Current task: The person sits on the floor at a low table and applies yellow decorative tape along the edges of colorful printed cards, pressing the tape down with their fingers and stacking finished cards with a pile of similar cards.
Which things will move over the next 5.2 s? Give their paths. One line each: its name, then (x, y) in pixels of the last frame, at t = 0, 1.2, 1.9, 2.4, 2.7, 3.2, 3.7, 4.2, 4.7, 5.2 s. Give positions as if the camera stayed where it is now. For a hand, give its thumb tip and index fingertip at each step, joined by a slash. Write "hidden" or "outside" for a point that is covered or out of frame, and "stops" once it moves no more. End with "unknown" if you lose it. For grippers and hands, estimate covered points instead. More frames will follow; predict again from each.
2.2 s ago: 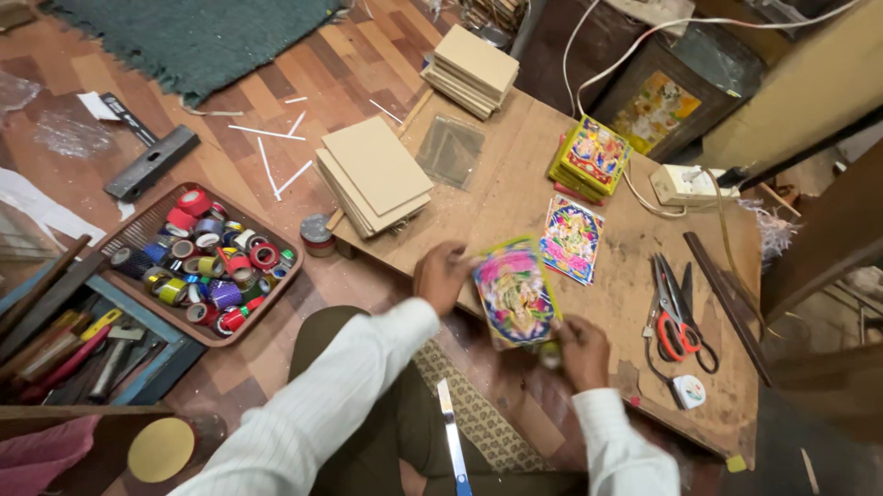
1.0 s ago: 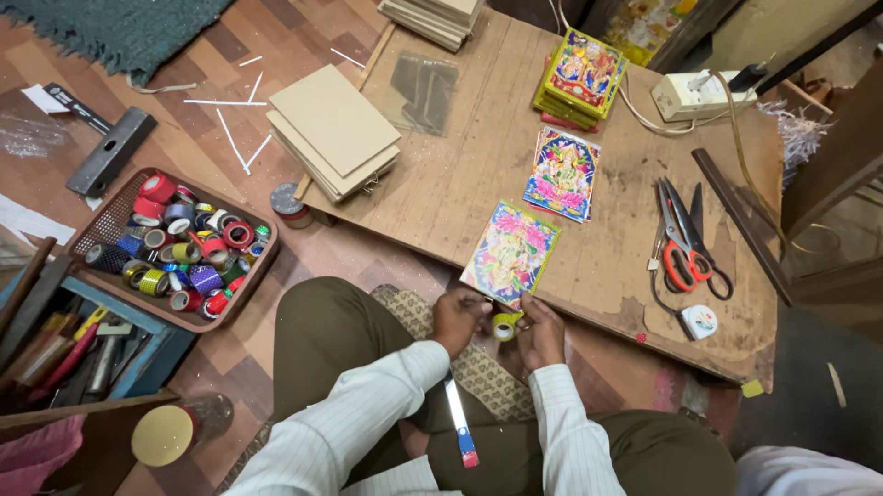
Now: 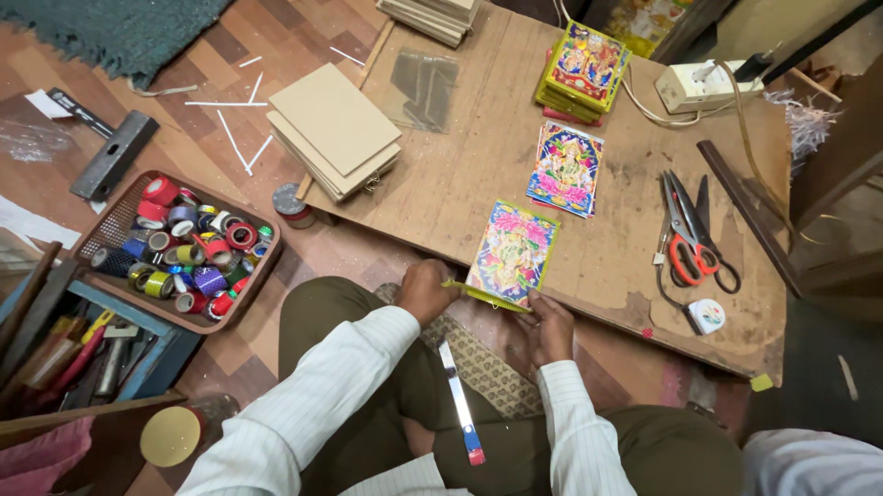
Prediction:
colorful deity card with yellow taped border: (512, 255) (514, 259) (511, 260) (544, 232) (530, 232) (545, 235) (536, 230) (529, 228) (517, 225) (529, 228)
small roll of yellow tape: (441, 284) (456, 290) (459, 303) (559, 309) (569, 288) (588, 251) (586, 244) (586, 243) (580, 212) (587, 214)
left hand: (461, 291)/(442, 281) (470, 290)/(464, 286) (468, 298)/(470, 302) (510, 269)/(498, 222) (521, 233)/(507, 180) (550, 227)/(540, 220) (540, 216)/(529, 208) (510, 202)/(510, 200) (510, 195)/(512, 196) (515, 194)/(516, 195)
right hand: (536, 288)/(523, 283) (535, 308)/(545, 301) (482, 296)/(486, 292) (557, 280)/(559, 270) (567, 246)/(565, 230) (563, 241)/(566, 232) (566, 216)/(567, 220) (569, 213)/(571, 216) (524, 223)/(520, 203) (568, 216)/(561, 210)

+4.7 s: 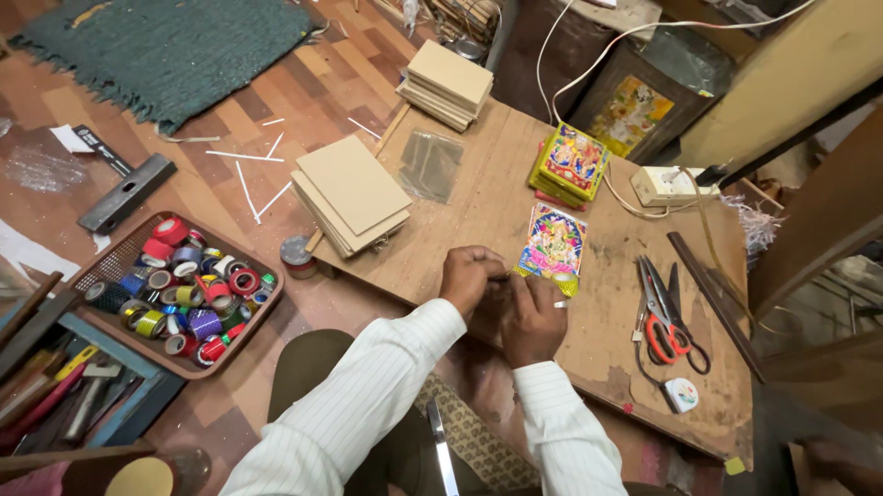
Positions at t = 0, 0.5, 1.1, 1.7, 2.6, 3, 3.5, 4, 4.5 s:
colorful deity card with yellow taped border: (508, 293) (519, 297) (525, 292) stops
small roll of yellow tape: (567, 287) (573, 289) (578, 292) (579, 299) stops
utility knife with blue and red end: (443, 457) (443, 457) (447, 447) (540, 391) (539, 361) (542, 348) (516, 359) (512, 358) (466, 456)
right hand: (515, 292)/(513, 274) (555, 290)/(550, 283) (447, 453)/(450, 424) (541, 351)/(543, 322) (548, 325)/(552, 293) (553, 311)/(559, 280) (529, 319)/(533, 292) (526, 318)/(532, 293) (467, 420)/(484, 393)

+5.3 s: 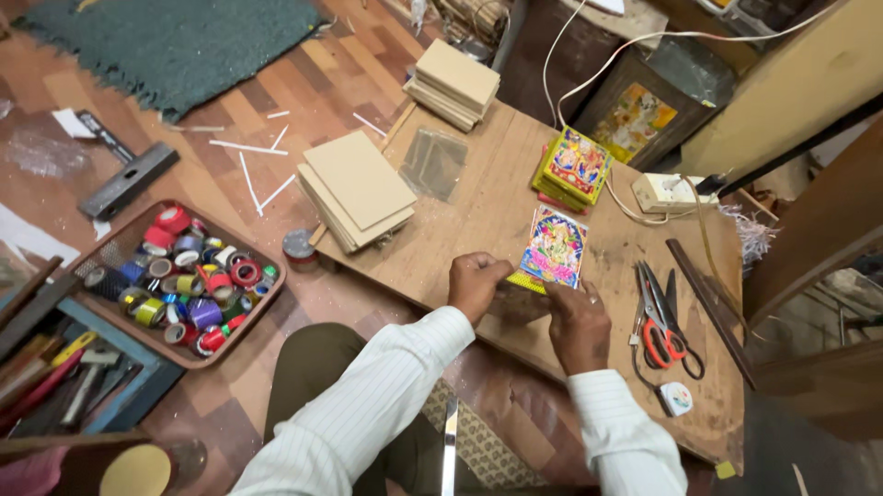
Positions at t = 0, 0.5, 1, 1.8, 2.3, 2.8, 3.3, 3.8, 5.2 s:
colorful deity card with yellow taped border: (521, 298) (529, 295) (518, 292) (529, 281) (535, 287) (533, 288) (526, 293) (535, 297) (483, 328)
small roll of yellow tape: hidden hidden hidden (576, 304) (577, 306) hidden hidden hidden (429, 349)
left hand: (510, 263)/(506, 274) (514, 289)/(527, 274) (508, 276)/(502, 264) (519, 272)/(534, 260) (516, 281)/(547, 267) (516, 280)/(532, 252) (517, 281)/(530, 256) (526, 288)/(531, 278) (435, 365)/(427, 361)
right hand: (552, 299)/(548, 287) (547, 295)/(543, 282) (550, 294)/(551, 283) (491, 320)/(500, 321) (471, 342)/(493, 324) (549, 297)/(558, 278) (543, 291)/(544, 279) (559, 300)/(553, 285) (508, 362)/(504, 356)

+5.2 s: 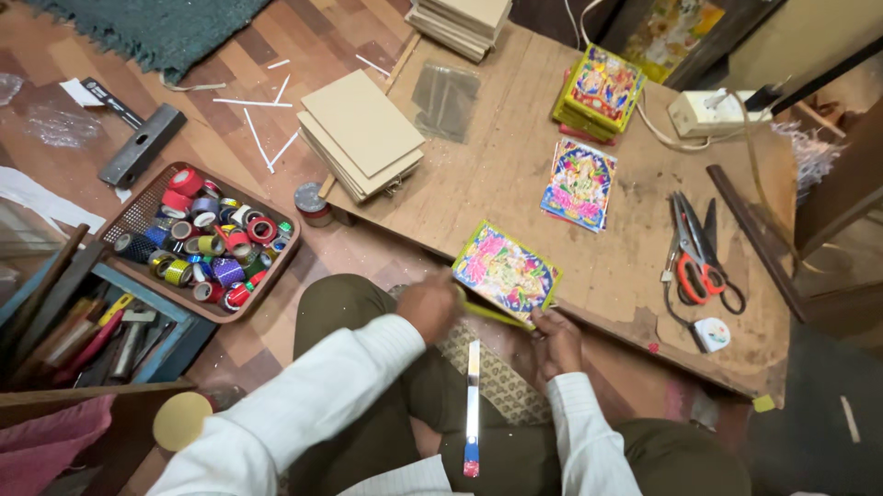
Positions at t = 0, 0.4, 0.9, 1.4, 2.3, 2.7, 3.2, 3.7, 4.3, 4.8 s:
colorful deity card with yellow taped border: (506, 273) (507, 274) (511, 274) (515, 278) (513, 276) (513, 276) (510, 275) (514, 274) (539, 267) (539, 267)
utility knife with blue and red end: (472, 408) (472, 408) (472, 408) (472, 408) (472, 408) (472, 408) (472, 408) (472, 408) (475, 397) (493, 354)
left hand: (459, 311)/(451, 307) (451, 297)/(429, 287) (451, 296)/(452, 281) (458, 293)/(455, 287) (456, 290)/(452, 288) (457, 288)/(451, 287) (456, 292)/(452, 292) (457, 293)/(452, 294) (488, 297)/(485, 293) (492, 297)/(491, 291)
right hand: (533, 305)/(529, 300) (538, 306)/(536, 303) (540, 336)/(553, 319) (552, 331)/(558, 325) (550, 327)/(554, 323) (550, 324)/(555, 321) (555, 321)/(562, 315) (471, 295)/(488, 293) (476, 412)/(491, 372) (513, 349)/(520, 306)

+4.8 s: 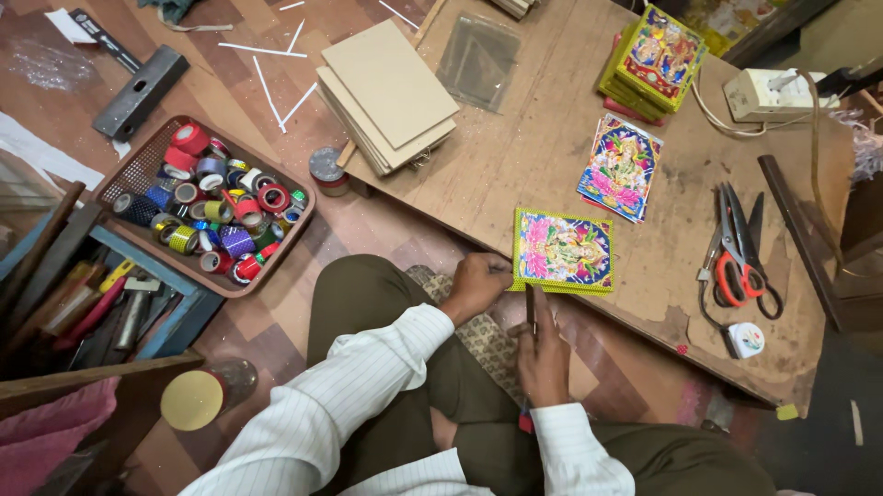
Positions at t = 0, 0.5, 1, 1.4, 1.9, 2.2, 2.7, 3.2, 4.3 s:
utility knife with blue and red end: (528, 358) (514, 348) (516, 345) (516, 345) (497, 417) (504, 408) stops
left hand: (509, 277)/(508, 271) (513, 277)/(512, 271) (512, 278)/(512, 272) (512, 278)/(513, 273) (488, 227)/(493, 195) (477, 202)/(478, 167) (484, 200)/(472, 165) (541, 222)/(527, 161) (519, 210)/(510, 216)
right hand: (528, 334)/(539, 290) (522, 327)/(528, 279) (520, 323)/(525, 279) (517, 325)/(527, 281) (495, 362)/(502, 345) (511, 275)/(527, 264) (528, 263)/(521, 257) (610, 284)/(624, 277) (616, 244)/(609, 245)

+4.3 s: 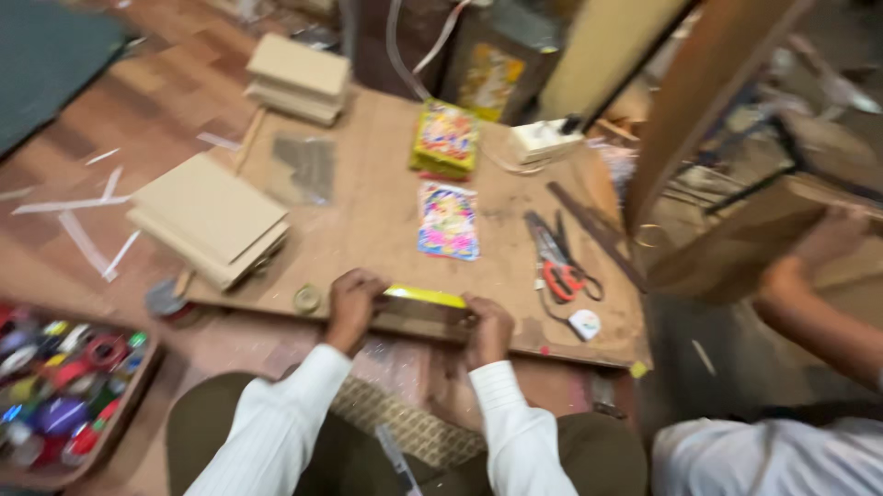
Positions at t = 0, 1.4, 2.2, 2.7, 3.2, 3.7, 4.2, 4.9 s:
colorful deity card with yellow taped border: (421, 311) (427, 310) (434, 306) (423, 300) (435, 302) (434, 211) (450, 135) (450, 135)
plain beige backing board: (208, 211) (208, 211) (208, 211) (208, 211) (208, 211) (208, 211) (228, 220) (260, 225)
left hand: (385, 282)/(379, 289) (396, 292)/(397, 286) (437, 308)/(435, 295) (395, 272)/(386, 265) (381, 290)/(379, 297) (361, 276)/(348, 264) (227, 219)/(169, 192) (261, 221)/(214, 208)
right hand: (470, 284)/(467, 287) (461, 302)/(461, 295) (478, 286)/(473, 274) (482, 271)/(474, 287) (517, 291)/(504, 284) (471, 247)/(463, 247) (478, 165)/(471, 179) (301, 274)/(302, 274)

